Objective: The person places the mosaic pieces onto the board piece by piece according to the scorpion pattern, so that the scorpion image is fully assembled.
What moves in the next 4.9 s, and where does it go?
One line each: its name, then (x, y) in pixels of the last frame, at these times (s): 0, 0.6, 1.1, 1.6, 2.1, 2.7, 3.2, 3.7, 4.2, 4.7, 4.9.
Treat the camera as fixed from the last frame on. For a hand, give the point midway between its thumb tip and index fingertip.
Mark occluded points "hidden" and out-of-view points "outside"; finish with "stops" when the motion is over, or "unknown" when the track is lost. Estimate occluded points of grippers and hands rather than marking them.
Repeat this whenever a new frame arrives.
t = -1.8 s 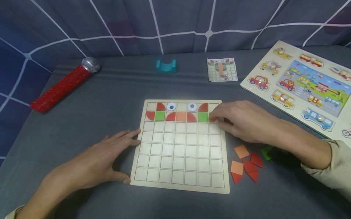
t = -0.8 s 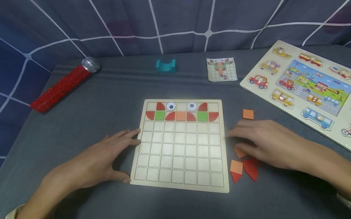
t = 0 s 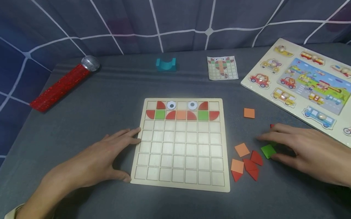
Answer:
green square tile: (268, 151) (268, 152) (267, 151) (234, 139) (190, 131) (169, 126) stops
right hand: (264, 152) (264, 155) (264, 154) (230, 145) (189, 136) (167, 127) (168, 128) (174, 127) (212, 131) (235, 147) (236, 154)

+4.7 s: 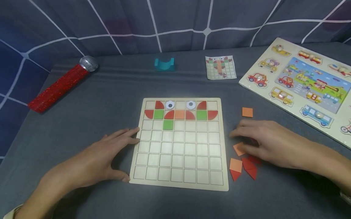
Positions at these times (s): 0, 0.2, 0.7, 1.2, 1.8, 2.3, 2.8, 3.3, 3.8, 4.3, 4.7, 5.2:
orange square tile: (240, 149) (240, 149) (241, 149) (234, 145) (200, 132) (180, 126) stops
right hand: (233, 146) (234, 153) (238, 156) (231, 150) (198, 137) (180, 128) (176, 127) (175, 128) (187, 127) (216, 134) (247, 141) (267, 144)

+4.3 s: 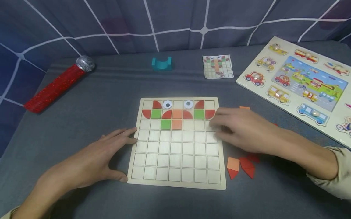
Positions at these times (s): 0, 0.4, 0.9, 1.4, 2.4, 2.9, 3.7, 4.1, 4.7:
green square tile: hidden hidden (269, 138) (268, 139) (263, 139) (223, 133) (188, 126) stops
right hand: (213, 134) (244, 140) (264, 143) (260, 143) (261, 144) (221, 137) (187, 129) stops

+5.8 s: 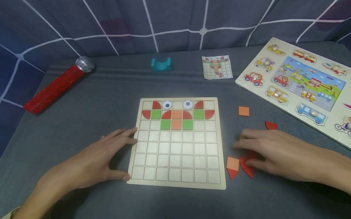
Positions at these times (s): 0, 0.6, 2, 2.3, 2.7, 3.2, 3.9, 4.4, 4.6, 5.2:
red quarter-circle tile: hidden (253, 156) (227, 148) (207, 143) (184, 139) (165, 135) (166, 136) (167, 137) (166, 137) (165, 137)
right hand: (238, 161) (248, 161) (222, 155) (204, 148) (181, 142) (162, 138) (167, 141) (167, 141) (167, 141) (164, 143)

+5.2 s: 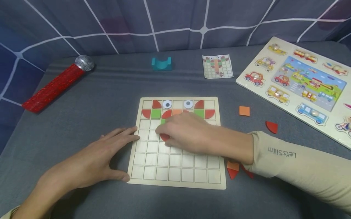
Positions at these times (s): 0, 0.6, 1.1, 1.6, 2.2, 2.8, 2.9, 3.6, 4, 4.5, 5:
orange square tile: (233, 165) (233, 165) (233, 165) (233, 165) (233, 165) (233, 165) (233, 165) (232, 162) (233, 160) (221, 153) (192, 142)
right hand: (164, 143) (164, 143) (165, 137) (163, 140) (176, 138) (219, 157) (223, 161) (227, 164) (230, 163) (219, 157) (188, 143)

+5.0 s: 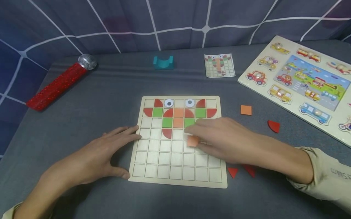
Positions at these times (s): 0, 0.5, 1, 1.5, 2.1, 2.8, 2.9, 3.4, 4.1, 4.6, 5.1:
orange square tile: (193, 141) (177, 134) stops
red quarter-circle tile: (274, 127) (274, 127) (274, 127) (274, 127) (274, 127) (274, 127) (274, 127) (272, 126) (270, 129) (252, 133) (232, 136)
right hand: (190, 142) (177, 135) (175, 135) (175, 137) (214, 132) (260, 124) (265, 124) (270, 127) (266, 131) (248, 138) (225, 136)

